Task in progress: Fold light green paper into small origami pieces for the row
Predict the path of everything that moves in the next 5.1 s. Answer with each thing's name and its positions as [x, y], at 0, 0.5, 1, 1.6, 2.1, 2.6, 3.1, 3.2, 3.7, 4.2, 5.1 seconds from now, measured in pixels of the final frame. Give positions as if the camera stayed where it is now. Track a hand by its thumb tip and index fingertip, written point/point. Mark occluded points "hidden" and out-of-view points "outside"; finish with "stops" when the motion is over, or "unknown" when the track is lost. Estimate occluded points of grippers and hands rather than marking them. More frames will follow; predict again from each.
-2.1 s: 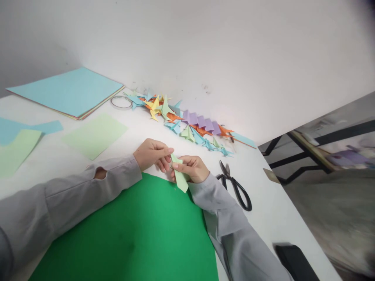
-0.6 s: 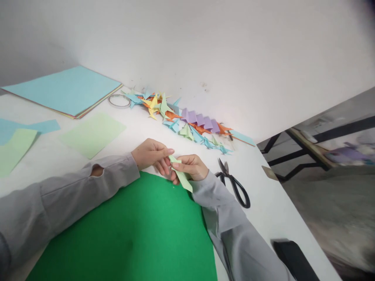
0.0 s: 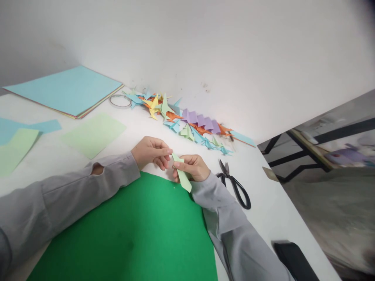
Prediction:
light green folded origami paper: [182, 173] [182, 171] [182, 172] [180, 171] [179, 172] [177, 169] [176, 167] [178, 157] [178, 152] [181, 156] [182, 151]
left hand: [178, 151]/[170, 155] [177, 152]/[172, 151] [176, 152]/[167, 153] [174, 146]/[171, 151] [177, 152]/[168, 158] [181, 158]/[167, 160] [181, 159]/[169, 159] [177, 148]/[166, 152] [175, 144]/[165, 153] [182, 152]/[168, 155] [179, 151]/[170, 159]
right hand: [172, 163]/[175, 170] [174, 163]/[176, 168] [173, 163]/[175, 170] [172, 162]/[174, 168] [171, 164]/[172, 171] [169, 167]/[170, 170] [176, 158]/[170, 166] [191, 150]/[175, 148] [171, 156]/[178, 145] [175, 157]/[177, 152] [184, 154]/[180, 155]

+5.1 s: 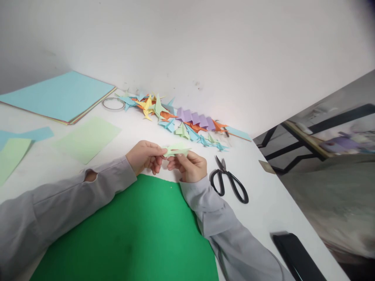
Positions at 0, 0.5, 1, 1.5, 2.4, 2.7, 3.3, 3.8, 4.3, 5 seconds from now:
light green folded origami paper: [175, 151] [181, 149] [185, 149] [185, 150] [184, 150] [179, 152] [181, 151] [180, 149] [181, 148] [159, 151]
left hand: [172, 151]/[164, 159] [174, 152]/[167, 163] [176, 155]/[171, 167] [175, 157]/[170, 168] [174, 156]/[168, 167] [176, 156]/[168, 167] [172, 157]/[165, 167] [168, 142]/[167, 156] [165, 137]/[169, 149] [169, 145]/[170, 145]
right hand: [177, 153]/[174, 154] [172, 154]/[175, 150] [176, 151]/[174, 156] [177, 149]/[178, 154] [174, 150]/[175, 155] [186, 143]/[177, 153] [170, 150]/[172, 158] [184, 145]/[177, 150] [188, 143]/[180, 149] [169, 169]/[163, 152]

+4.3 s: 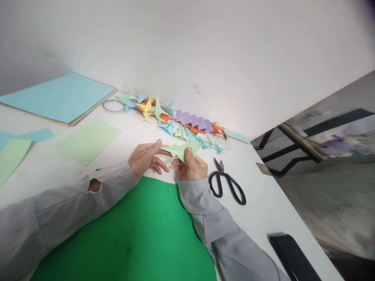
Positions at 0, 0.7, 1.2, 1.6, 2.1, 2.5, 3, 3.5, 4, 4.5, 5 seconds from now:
light green folded origami paper: [180, 151] [159, 153] [161, 168] [164, 153] [161, 152] [161, 153] [161, 152] [161, 151] [163, 156] stops
left hand: [164, 140]/[168, 151] [169, 148]/[170, 147] [171, 164]/[167, 166] [173, 161]/[170, 157] [174, 159]/[170, 159] [174, 159]/[169, 158] [174, 159]/[170, 159] [173, 157]/[171, 155] [174, 159]/[174, 158] [174, 161]/[177, 157] [172, 164]/[175, 156]
right hand: [188, 146]/[179, 151] [168, 171]/[163, 154] [172, 157]/[176, 166] [178, 154]/[178, 155] [173, 156]/[174, 155] [173, 160]/[174, 154] [173, 160]/[174, 155] [174, 159]/[176, 154] [175, 159]/[176, 154] [178, 161]/[178, 157] [178, 161]/[176, 159]

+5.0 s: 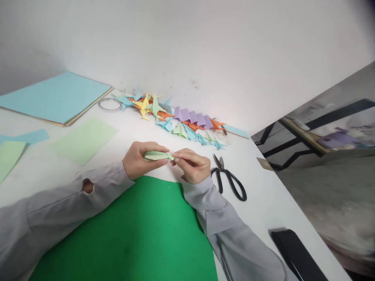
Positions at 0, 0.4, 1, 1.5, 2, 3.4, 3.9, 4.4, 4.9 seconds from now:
light green folded origami paper: [159, 155] [159, 159] [162, 159] [163, 160] [163, 160] [164, 158] [163, 162] [159, 164] [159, 168]
left hand: [168, 162]/[171, 153] [169, 168]/[171, 161] [170, 167]/[167, 163] [170, 166]/[167, 165] [168, 164]/[164, 164] [167, 160]/[167, 164] [170, 166]/[167, 166] stops
right hand: [175, 158]/[173, 156] [173, 163]/[165, 164] [171, 160]/[167, 160] [172, 161]/[167, 162] [170, 161]/[166, 160] [168, 159]/[168, 159] stops

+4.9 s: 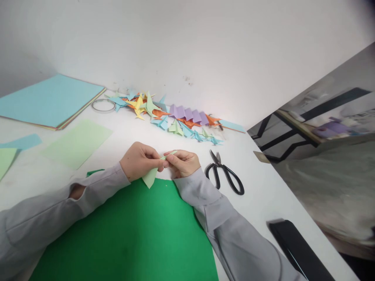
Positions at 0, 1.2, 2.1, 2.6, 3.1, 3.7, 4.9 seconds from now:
light green folded origami paper: [155, 168] [153, 170] [152, 170] [153, 171] [153, 172] [153, 172] [170, 170]
left hand: [168, 163]/[164, 168] [172, 153]/[169, 163] [173, 158]/[166, 164] [173, 160]/[167, 165] [172, 160]/[167, 165] [173, 160]/[168, 165] [165, 145]/[168, 147]

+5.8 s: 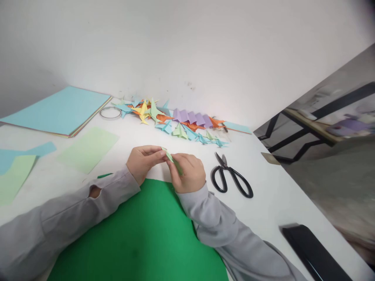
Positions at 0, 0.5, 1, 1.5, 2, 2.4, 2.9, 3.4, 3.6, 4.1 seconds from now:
light green folded origami paper: [171, 158] [170, 159] [167, 160] [165, 160] [163, 160] [163, 162] [162, 161] [163, 162] [163, 162] [165, 161]
left hand: [168, 152]/[166, 151] [167, 157]/[168, 155] [163, 158]/[161, 160] [162, 159]/[157, 159] [162, 161]/[164, 161] [159, 160]/[154, 164] [160, 161]/[153, 161] [159, 160]/[156, 164] [160, 161]/[155, 165] [162, 162]/[164, 162]
right hand: [169, 162]/[170, 157] [172, 160]/[172, 162] [170, 161]/[170, 164] stops

